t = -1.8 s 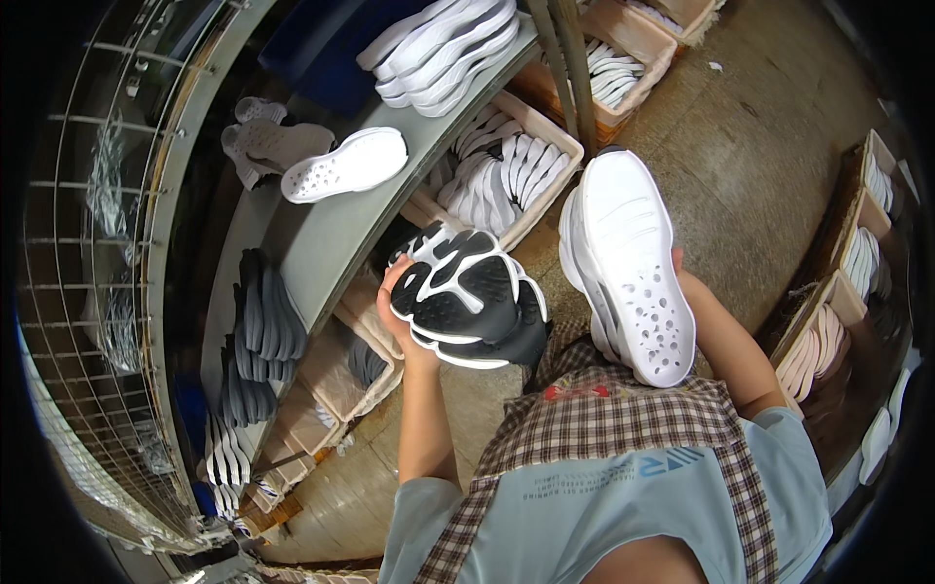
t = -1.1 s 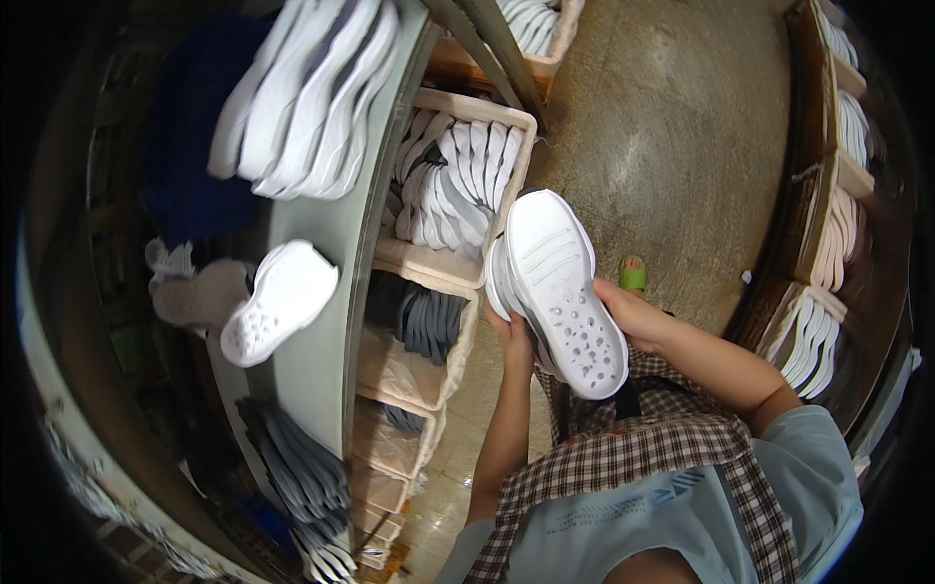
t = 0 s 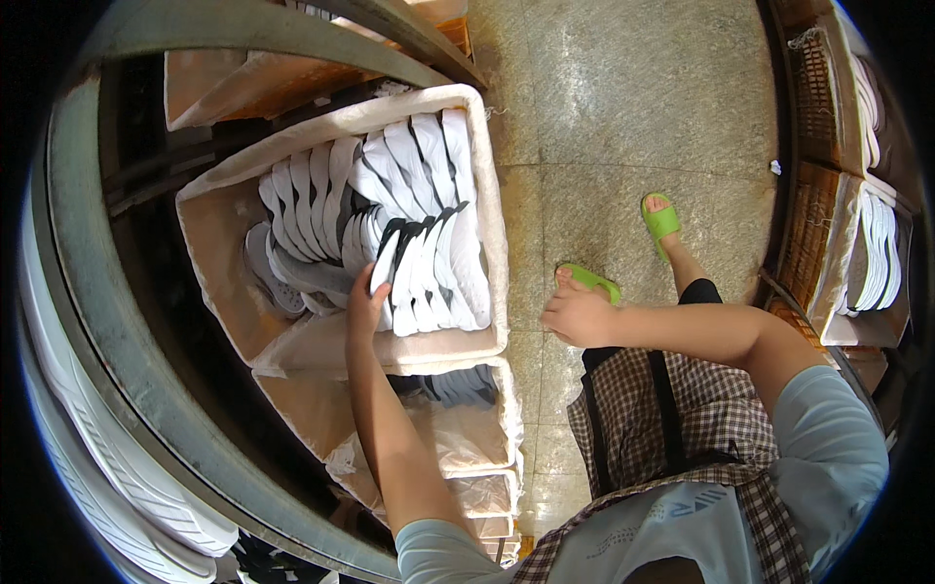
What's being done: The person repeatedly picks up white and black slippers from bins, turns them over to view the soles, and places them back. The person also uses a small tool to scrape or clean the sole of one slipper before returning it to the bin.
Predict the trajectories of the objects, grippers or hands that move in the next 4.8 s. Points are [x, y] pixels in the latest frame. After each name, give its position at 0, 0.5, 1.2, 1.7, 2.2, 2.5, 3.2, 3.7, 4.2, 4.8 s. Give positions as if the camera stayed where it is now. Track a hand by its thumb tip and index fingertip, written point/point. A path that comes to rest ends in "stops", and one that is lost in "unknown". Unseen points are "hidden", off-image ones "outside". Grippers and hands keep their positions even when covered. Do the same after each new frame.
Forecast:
white sole with black tread: [386, 260] [326, 377] [836, 455] [825, 533] [833, 527] [847, 512] [851, 511] [849, 514] [849, 513] hidden
left hand: [386, 282]/[374, 265] [328, 350]/[317, 344] unknown
right hand: [558, 332]/[554, 326] [603, 341]/[591, 314] [841, 453]/[851, 403] [838, 506]/[844, 494] [857, 488]/[856, 488] unknown

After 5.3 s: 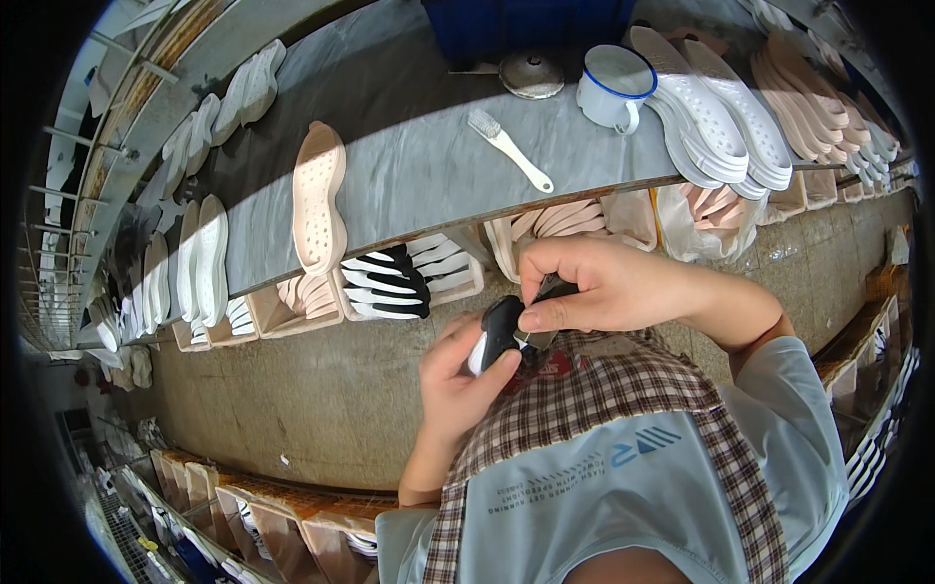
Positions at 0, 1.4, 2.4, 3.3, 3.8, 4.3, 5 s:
white sole with black tread: [501, 333] [519, 354] [532, 361] [521, 364] [515, 364] [514, 361] [513, 354]
small flat scraping tool: [538, 310] [551, 342] [560, 328] [554, 337] [543, 335] stops
left hand: [517, 356]/[500, 310] [536, 374]/[527, 346] [544, 376]/[538, 348] [540, 376]/[529, 348] [533, 377]/[521, 351] [536, 375]/[522, 350] [528, 375]/[517, 347]
right hand: [526, 328]/[533, 304] [529, 350]/[553, 332] [539, 328]/[559, 324] [533, 349]/[554, 333] [530, 336]/[549, 327] stops

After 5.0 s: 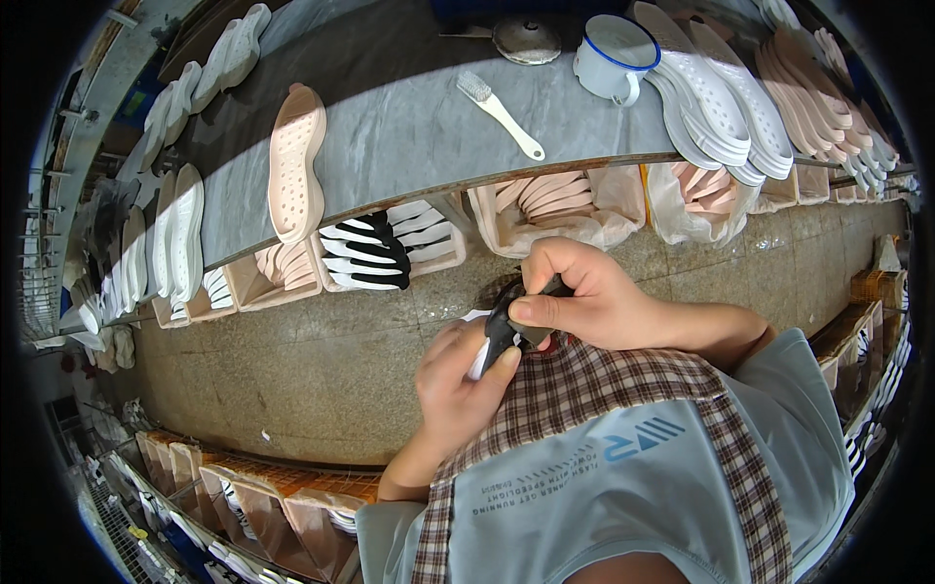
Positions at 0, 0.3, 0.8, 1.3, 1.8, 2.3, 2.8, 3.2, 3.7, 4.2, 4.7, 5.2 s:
white sole with black tread: [498, 330] [500, 343] [501, 340] [466, 329] [451, 319] [321, 361] [281, 455] [387, 534] [508, 583] outside outside outside
small flat scraping tool: [539, 310] [536, 313] [537, 313] [567, 184] [494, 279] [512, 45] hidden hidden hidden hidden hidden hidden
left hand: [514, 353]/[502, 322] [523, 352]/[508, 321] [517, 354]/[500, 323] [464, 360]/[438, 312] [472, 338]/[450, 294] [337, 389]/[301, 361] [302, 471]/[264, 464] [404, 539]/[371, 544] outside outside outside outside
right hand: [514, 311]/[536, 301] [512, 319]/[537, 306] [514, 305]/[536, 297] [576, 157]/[590, 179] [462, 301]/[488, 273] [530, 53]/[519, 38] [417, 136]/[450, 152] [381, 302]/[368, 300] [388, 510]/[410, 542] outside [481, 548]/[489, 529] [503, 416]/[501, 401]

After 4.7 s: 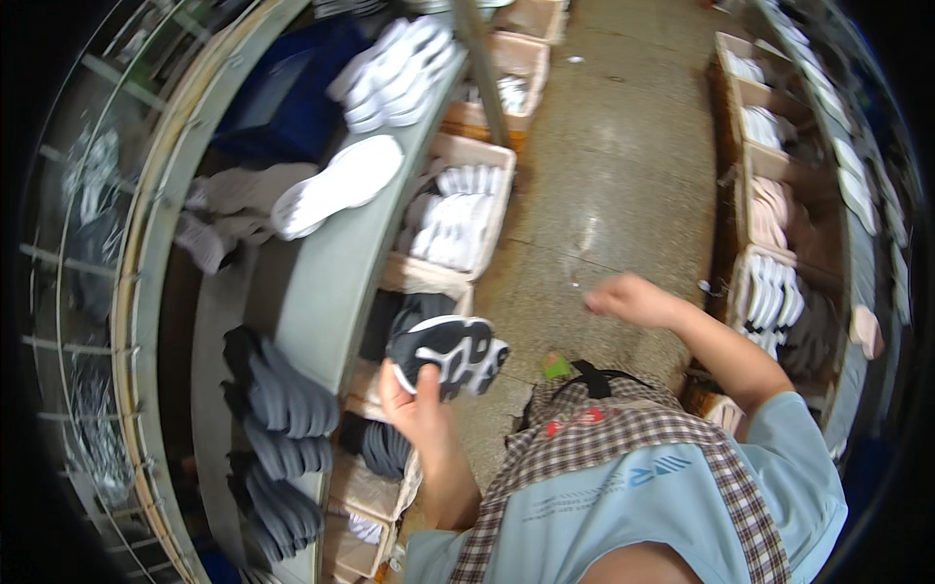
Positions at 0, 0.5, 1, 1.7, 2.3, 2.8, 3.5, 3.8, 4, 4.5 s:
white sole with black tread: [447, 355] [436, 332] [510, 243] [471, 234] [441, 209] [435, 211] hidden hidden hidden hidden
white perforated sole: [337, 185] [337, 185] [337, 185] [337, 185] [337, 185] [337, 185] [325, 202] [256, 188] [264, 195] [274, 219]
stack of white soles with black treads: [248, 191] [248, 191] [248, 191] [248, 191] [248, 191] [248, 191] [248, 191] [248, 191] [248, 191] [283, 231]
left hand: [428, 365]/[404, 345] [411, 343]/[390, 327] [465, 260]/[443, 251] [447, 229]/[443, 230] [441, 220]/[422, 207] [445, 238]/[428, 222] [331, 224]/[322, 226] [244, 217]/[236, 218] [249, 220]/[226, 228] [245, 237]/[240, 239]
right hand: [605, 305]/[605, 319] [643, 363]/[645, 362] [605, 287]/[591, 244] [528, 257]/[519, 264] [574, 317]/[576, 321] [581, 294]/[585, 296] [556, 263]/[552, 260] [458, 212]/[454, 210] [366, 184]/[359, 175] [288, 188]/[290, 214]

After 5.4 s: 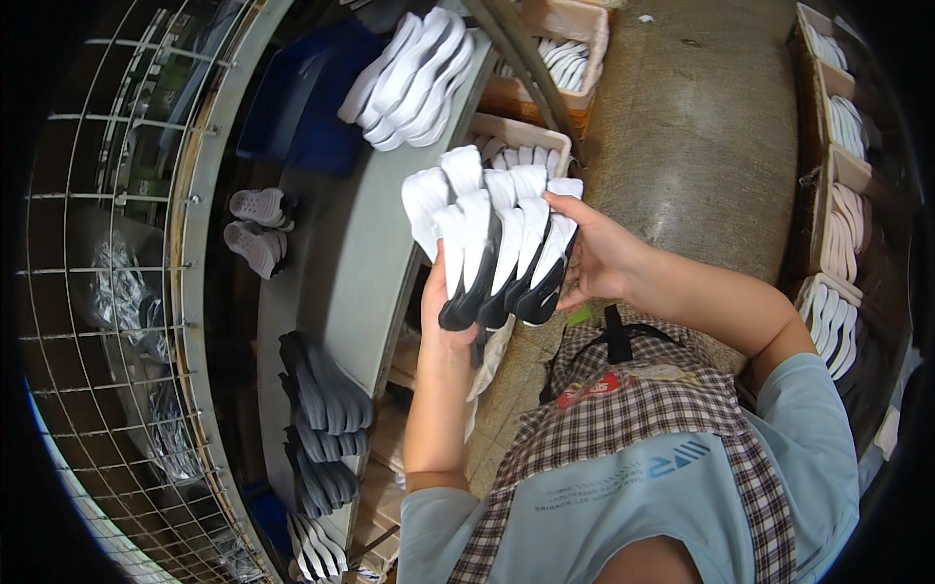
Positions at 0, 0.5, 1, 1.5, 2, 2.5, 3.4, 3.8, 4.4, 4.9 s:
stack of white soles with black treads: [494, 238] [606, 245] [615, 235] [589, 196] [585, 182] [583, 181] [622, 262] [628, 269] [618, 275] [598, 262]
left hand: [444, 236]/[477, 217] [565, 228]/[591, 215] [561, 209]/[595, 203] [536, 227]/[552, 193] [505, 181]/[520, 152] [497, 197]/[512, 165] [531, 246]/[549, 215] [522, 200]/[543, 171] [520, 217]/[545, 189] [518, 254]/[555, 230]
right hand: [546, 197]/[528, 230] [655, 210]/[623, 242] [668, 204]/[635, 235] [668, 257]/[675, 180] [666, 290]/[671, 184] [664, 305]/[676, 187] [695, 220]/[685, 186] [722, 251]/[683, 207] [692, 244]/[662, 208] [692, 243]/[637, 204]

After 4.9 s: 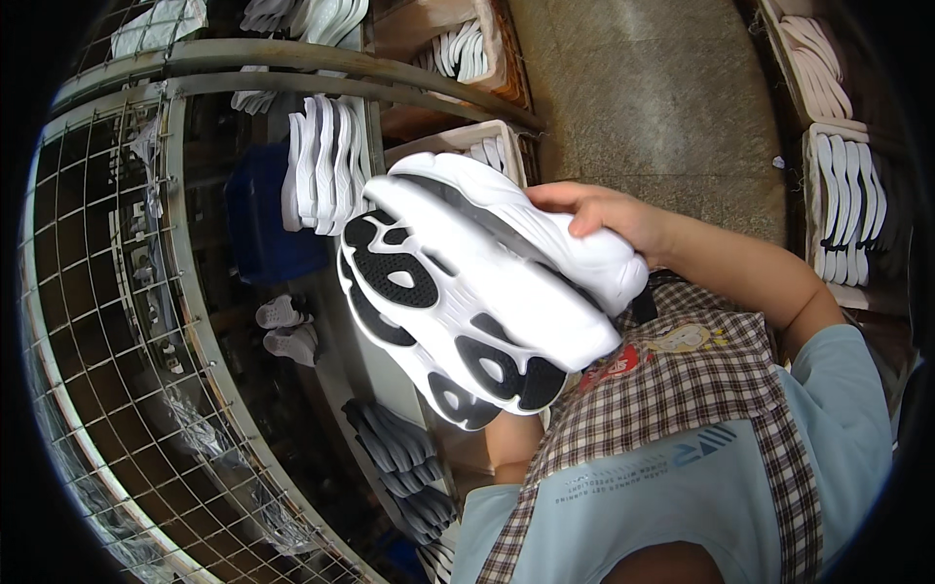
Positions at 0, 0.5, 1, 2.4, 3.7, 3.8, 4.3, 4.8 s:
stack of white soles with black treads: [486, 285] [504, 279] [519, 259] [563, 270] [438, 189] [467, 186] [477, 175] [477, 175]
left hand: [442, 294]/[462, 259] [438, 296]/[458, 262] [438, 304]/[450, 291] [519, 250]/[481, 236] [442, 225]/[418, 220] [457, 217]/[436, 203] [441, 194]/[427, 183] [326, 461]/[272, 414]
right hand: [575, 218]/[520, 198] [605, 212]/[543, 194] [626, 185]/[563, 181] [587, 206]/[573, 212] [667, 233]/[672, 239] [681, 251]/[684, 257] [647, 253]/[649, 255] [692, 225]/[698, 226]

